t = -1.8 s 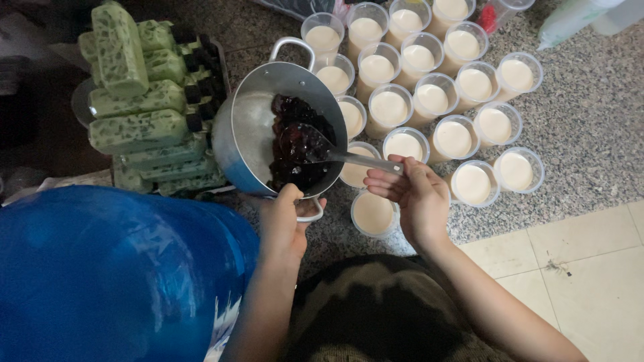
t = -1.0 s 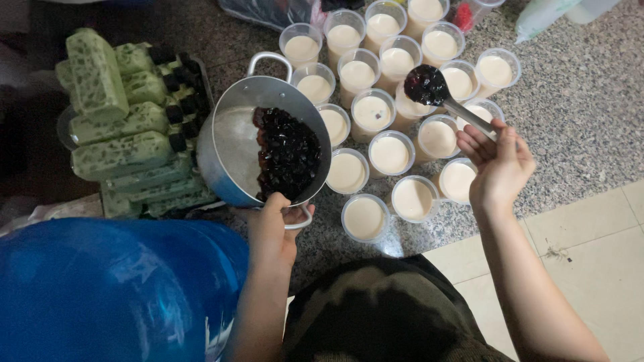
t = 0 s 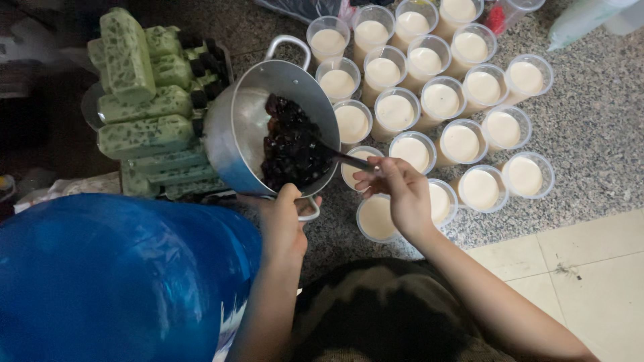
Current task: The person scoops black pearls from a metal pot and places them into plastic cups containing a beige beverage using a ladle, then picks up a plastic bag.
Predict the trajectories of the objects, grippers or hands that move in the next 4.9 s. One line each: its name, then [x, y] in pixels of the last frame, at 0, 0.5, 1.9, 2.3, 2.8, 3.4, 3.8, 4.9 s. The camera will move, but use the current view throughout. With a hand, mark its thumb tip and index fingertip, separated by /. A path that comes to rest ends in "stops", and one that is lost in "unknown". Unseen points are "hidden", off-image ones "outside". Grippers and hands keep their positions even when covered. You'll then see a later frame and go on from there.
metal pot with two handles: [273, 128] [266, 125] [267, 133] [271, 126] [266, 125] [258, 131] [256, 132] [259, 118]
metal ladle: [337, 155] [336, 147] [374, 82] [331, 143] [331, 148] [390, 96] [403, 73] [326, 147]
left hand: [297, 187]/[256, 187] [293, 187]/[238, 183] [294, 189]/[241, 195] [296, 187]/[238, 191] [292, 186]/[237, 194] [287, 188]/[245, 190] [285, 191]/[230, 201] [286, 183]/[228, 185]
right hand: [390, 159]/[370, 161] [405, 152]/[382, 152] [414, 143]/[404, 129] [382, 160]/[367, 158] [405, 147]/[380, 148] [471, 112]/[444, 109] [434, 108]/[425, 98] [402, 145]/[378, 147]

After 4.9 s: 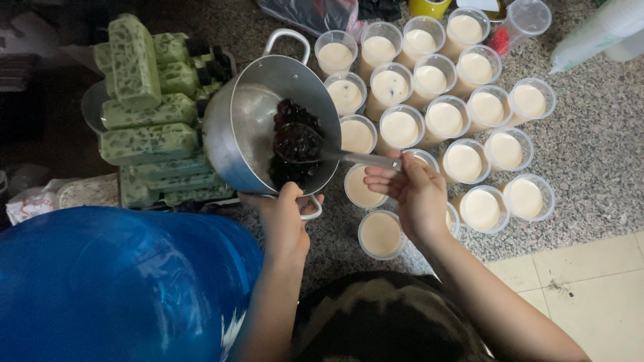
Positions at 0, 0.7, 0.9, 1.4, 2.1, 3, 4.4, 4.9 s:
metal pot with two handles: [272, 126] [268, 129] [269, 131] [268, 127] [272, 120] [260, 118] [267, 108] [269, 108]
metal ladle: [337, 155] [434, 97] [468, 81] [463, 71] [330, 157] [369, 98] [327, 144] [334, 133]
left hand: [298, 189]/[239, 191] [294, 188]/[239, 205] [295, 192]/[240, 191] [295, 190]/[238, 185] [296, 184]/[235, 184] [288, 172]/[234, 189] [296, 167]/[236, 176] [295, 167]/[241, 177]
right hand: [412, 153]/[388, 156] [513, 121]/[488, 114] [529, 102]/[507, 96] [493, 116]/[482, 104] [394, 155]/[373, 157] [444, 111]/[421, 108] [383, 149]/[364, 149] [405, 141]/[384, 142]

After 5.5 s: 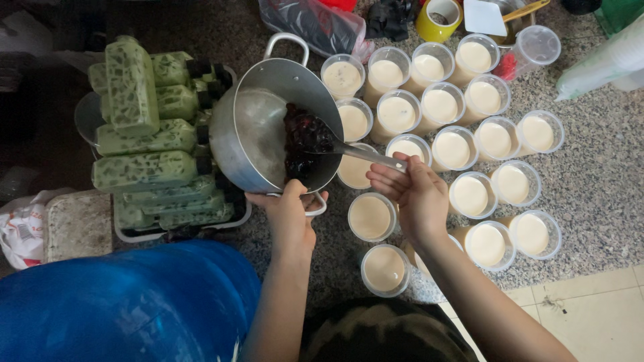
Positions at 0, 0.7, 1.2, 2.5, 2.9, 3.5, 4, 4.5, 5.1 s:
metal ladle: [347, 150] [427, 80] [423, 72] [368, 146] [434, 101] [467, 65] [355, 131] [339, 170] [397, 81]
right hand: [420, 158]/[397, 156] [482, 96]/[462, 92] [465, 127]/[452, 114] [451, 153]/[424, 152] [518, 122]/[492, 118] [488, 93]/[478, 85] [411, 166]/[394, 158] [410, 171]/[384, 172] [446, 100]/[427, 93]

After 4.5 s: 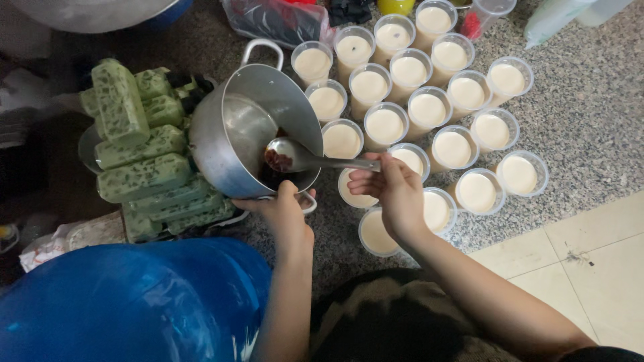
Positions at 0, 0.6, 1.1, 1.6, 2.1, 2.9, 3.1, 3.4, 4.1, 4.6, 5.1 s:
metal pot with two handles: [257, 132] [259, 138] [257, 138] [264, 133] [259, 138] [258, 145] [257, 145] [256, 145] [262, 145] [263, 151] [264, 155]
metal ladle: [324, 162] [368, 70] [374, 75] [315, 153] [335, 147] [370, 106] [372, 118] [369, 136] [319, 178] [375, 137] [381, 137]
left hand: [293, 188]/[235, 201] [294, 190]/[240, 207] [292, 188]/[239, 206] [297, 189]/[240, 202] [292, 192]/[238, 205] [291, 196]/[236, 210] [290, 196]/[234, 209] [289, 196]/[234, 215] [294, 203]/[234, 214] [295, 206]/[236, 222] [294, 208]/[236, 227]
right hand: [390, 154]/[367, 158] [416, 81]/[399, 77] [433, 88]/[415, 85] [351, 176]/[340, 171] [411, 147]/[385, 149] [427, 116]/[406, 112] [429, 135]/[410, 133] [405, 185]/[394, 175] [381, 173]/[360, 175] [441, 158]/[419, 150] [443, 151]/[423, 148]

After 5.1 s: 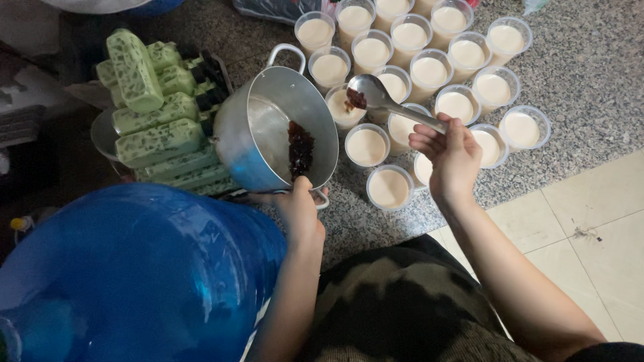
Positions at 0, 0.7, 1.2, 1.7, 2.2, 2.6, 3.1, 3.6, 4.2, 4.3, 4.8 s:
metal pot with two handles: [277, 130] [284, 124] [306, 118] [288, 121] [283, 127] [290, 123] [295, 124] [290, 124] [305, 109] [312, 108] [322, 101]
metal ladle: [394, 108] [406, 127] [357, 133] [387, 159] [438, 180] [410, 153] [347, 174] [424, 136] [421, 126] [403, 121] [380, 151]
left hand: [307, 182]/[253, 201] [313, 181]/[258, 196] [331, 188]/[264, 183] [319, 186]/[259, 194] [316, 192]/[262, 195] [320, 189]/[258, 195] [323, 191]/[258, 191] [322, 186]/[260, 199] [340, 173]/[273, 183] [347, 175]/[278, 181] [355, 172]/[281, 171]
right hand: [459, 120]/[439, 117] [452, 186]/[439, 173] [393, 172]/[382, 163] [471, 176]/[443, 173] [498, 237]/[478, 221] [474, 210]/[454, 197] [413, 182]/[390, 180] [488, 178]/[466, 166] [494, 176]/[473, 162] [459, 170]/[441, 156] [468, 151]/[436, 154]

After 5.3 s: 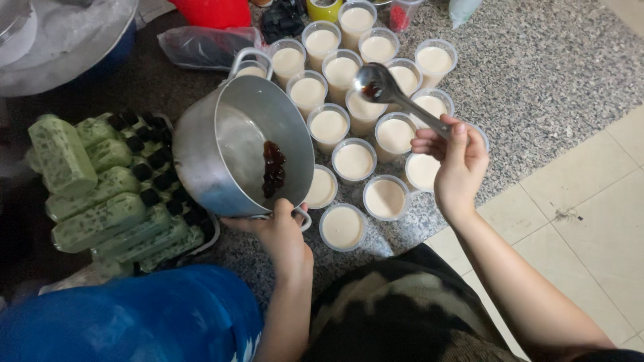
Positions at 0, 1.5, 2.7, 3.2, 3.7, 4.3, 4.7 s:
metal pot with two handles: [243, 146] [249, 135] [247, 147] [245, 142] [252, 133] [229, 139] [225, 140]
metal ladle: [406, 103] [324, 158] [415, 61] [378, 85] [294, 162] [324, 150] [373, 111]
left hand: [287, 204]/[223, 219] [291, 200]/[226, 208] [287, 207]/[222, 219] [285, 202]/[222, 213] [294, 198]/[221, 201] [279, 198]/[215, 213] [275, 199]/[210, 216]
right hand: [462, 126]/[443, 121] [406, 149]/[382, 153] [447, 80]/[437, 74] [439, 133]/[423, 123] [324, 195]/[322, 188] [404, 149]/[381, 150] [425, 129]/[410, 127]

